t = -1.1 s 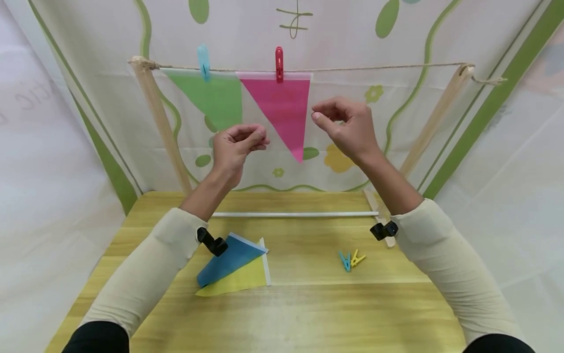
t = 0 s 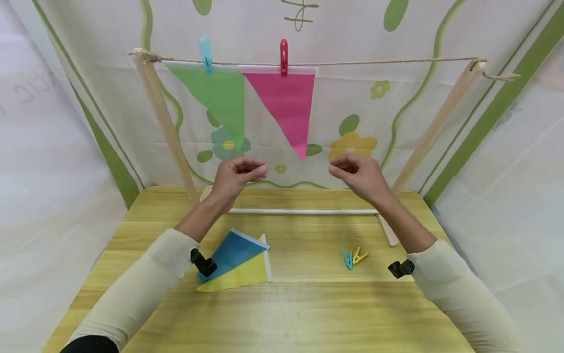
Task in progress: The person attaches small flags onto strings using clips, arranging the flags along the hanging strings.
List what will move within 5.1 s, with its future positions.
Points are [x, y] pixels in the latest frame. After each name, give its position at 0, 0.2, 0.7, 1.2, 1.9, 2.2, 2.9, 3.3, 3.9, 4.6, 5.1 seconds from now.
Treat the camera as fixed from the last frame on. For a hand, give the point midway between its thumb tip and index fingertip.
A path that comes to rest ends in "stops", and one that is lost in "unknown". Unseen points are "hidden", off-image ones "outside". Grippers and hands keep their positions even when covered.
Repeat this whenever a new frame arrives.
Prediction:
blue triangular flag: [233, 253] [233, 253] [233, 253] [233, 253] [233, 253] [233, 253] [232, 253] [234, 254] [242, 242] [252, 233] [263, 224]
yellow clothespin: [358, 257] [358, 257] [358, 257] [358, 257] [358, 257] [358, 257] [359, 257] [361, 254] [365, 248] [365, 239] [363, 227]
left hand: [264, 165] [263, 172] [260, 185] [259, 201] [249, 217] [243, 223] [237, 234] [237, 235] [240, 223] [251, 215] [259, 207]
right hand: [331, 168] [332, 177] [336, 199] [339, 220] [349, 244] [357, 247] [360, 258] [362, 256] [367, 244] [367, 233] [366, 222]

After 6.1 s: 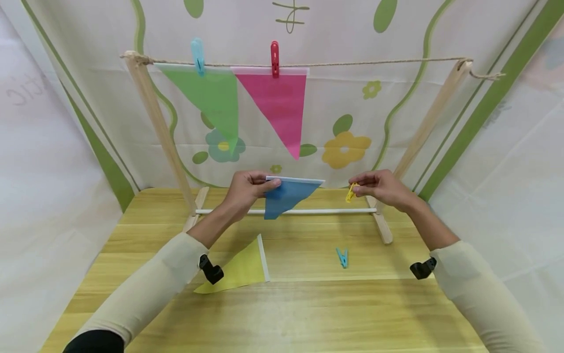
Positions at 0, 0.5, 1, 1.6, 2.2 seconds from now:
blue triangular flag: [286, 194] [297, 180] [306, 168] [316, 153] [319, 141]
yellow clothespin: [351, 192] [352, 177] [357, 156] [371, 121] [359, 105]
left hand: [278, 180] [287, 165] [295, 152] [305, 135] [308, 122]
right hand: [353, 187] [354, 170] [360, 148] [377, 111] [366, 94]

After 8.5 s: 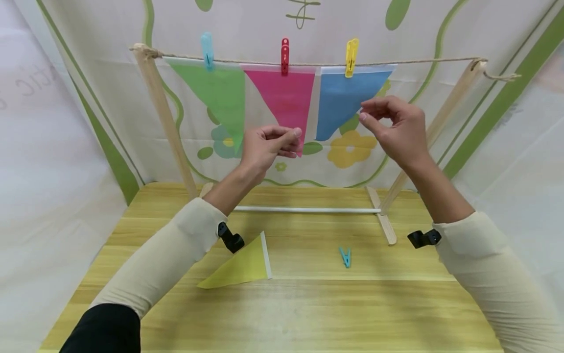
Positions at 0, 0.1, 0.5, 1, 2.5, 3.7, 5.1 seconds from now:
yellow triangular flag: [245, 265] [245, 265] [245, 265] [245, 265] [245, 265] [255, 271] [260, 273]
left hand: [299, 130] [298, 136] [290, 158] [287, 180] [272, 232] [263, 246] [266, 246]
right hand: [363, 109] [361, 116] [355, 141] [348, 167] [339, 236] [341, 252] [347, 255]

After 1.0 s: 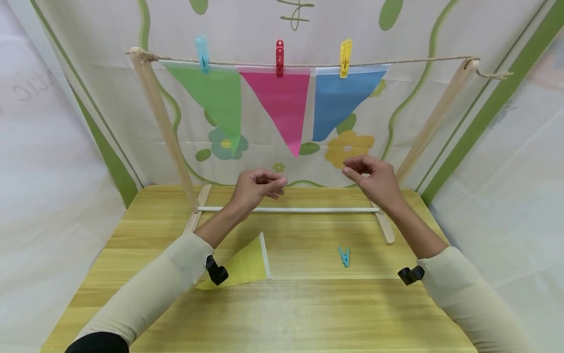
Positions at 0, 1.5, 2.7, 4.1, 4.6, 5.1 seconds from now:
yellow triangular flag: [244, 266] [244, 266] [254, 271] [258, 273] [273, 270] [277, 259]
teal clothespin: [345, 257] [345, 257] [345, 258] [349, 251] [347, 248] [347, 245]
left hand: [284, 180] [270, 233] [262, 247] [265, 246] [266, 245] [267, 236]
right hand: [344, 166] [337, 236] [340, 251] [346, 254] [342, 255] [341, 253]

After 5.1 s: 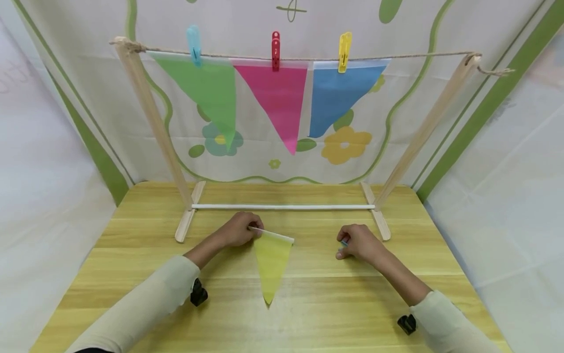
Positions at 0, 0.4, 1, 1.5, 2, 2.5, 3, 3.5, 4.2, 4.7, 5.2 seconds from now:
yellow triangular flag: [272, 259] [288, 247] [288, 233] [293, 216] [301, 196] [306, 185] [309, 181] [316, 179] [328, 184] [333, 171] [339, 155]
teal clothespin: [344, 244] [344, 245] [345, 232] [349, 214] [350, 188] [353, 165] [357, 153] [361, 143] [367, 126] [370, 117] [376, 101]
left hand: [263, 235] [269, 229] [274, 215] [279, 197] [284, 175] [289, 163] [292, 157] [300, 150] [311, 156] [317, 142] [321, 126]
right hand: [337, 251] [337, 252] [339, 234] [343, 211] [343, 184] [348, 160] [352, 147] [355, 135] [360, 118] [364, 107] [370, 92]

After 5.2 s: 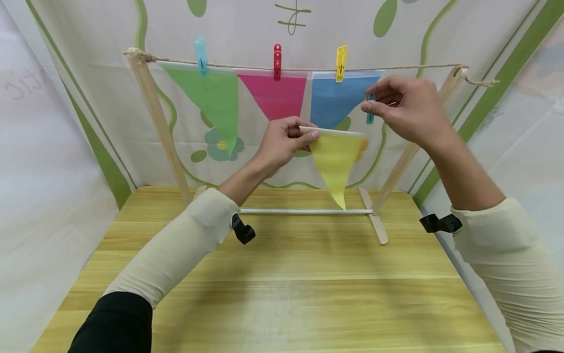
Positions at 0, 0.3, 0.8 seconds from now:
yellow triangular flag: [337, 159] [342, 152] [352, 147]
teal clothespin: [371, 109] [375, 102] [386, 88]
left hand: [319, 131] [325, 124] [336, 117]
right hand: [365, 100] [372, 90] [384, 75]

